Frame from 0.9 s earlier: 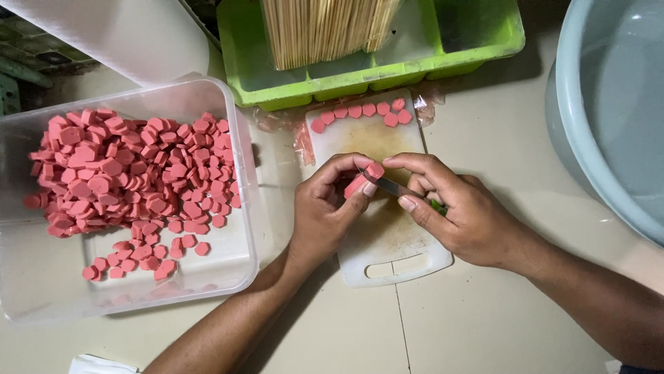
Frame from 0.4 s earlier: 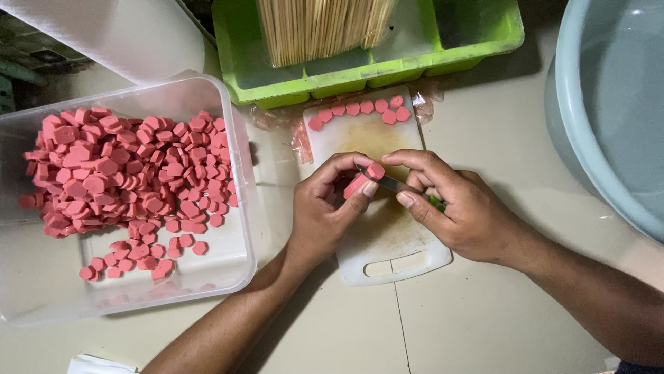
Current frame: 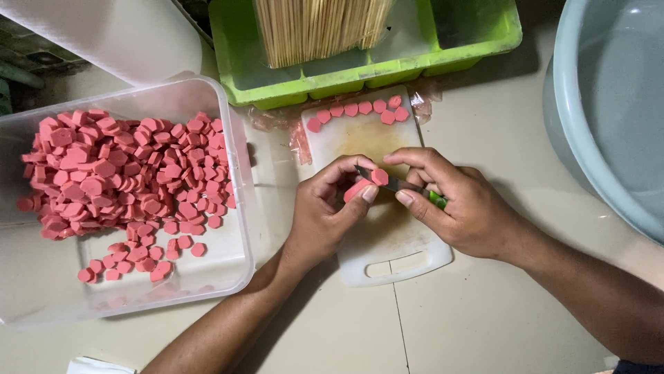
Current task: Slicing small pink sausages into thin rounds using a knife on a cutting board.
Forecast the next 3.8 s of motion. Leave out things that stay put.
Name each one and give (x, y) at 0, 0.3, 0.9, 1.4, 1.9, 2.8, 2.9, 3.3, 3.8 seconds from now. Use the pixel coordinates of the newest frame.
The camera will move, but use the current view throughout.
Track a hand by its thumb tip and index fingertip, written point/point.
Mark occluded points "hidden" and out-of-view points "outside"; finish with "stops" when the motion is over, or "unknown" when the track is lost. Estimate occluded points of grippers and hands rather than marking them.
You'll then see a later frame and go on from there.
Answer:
small knife with green handle: (403, 186) (410, 168) (404, 152) (396, 145) (405, 129) (406, 150) (408, 149) (433, 157) (394, 189)
pink sausage stick: (357, 190) (360, 181) (384, 194) (380, 193) (357, 175) (354, 172) (355, 172) (357, 168) (351, 171)
pink sausage slice: (380, 177) (387, 156) (384, 141) (374, 132) (373, 124) stops
left hand: (375, 187)/(377, 172) (373, 186)/(369, 157) (384, 202)/(380, 190) (380, 201)/(381, 184) (373, 178)/(365, 155) (364, 175)/(356, 159) (365, 174)/(357, 158) (366, 175)/(359, 154) (358, 173)/(361, 150)
right hand: (402, 196)/(388, 161) (408, 181)/(399, 145) (408, 163)/(397, 133) (405, 159)/(385, 131) (424, 156)/(403, 114) (420, 166)/(401, 136) (423, 165)/(402, 136) (440, 172)/(418, 141) (402, 203)/(382, 164)

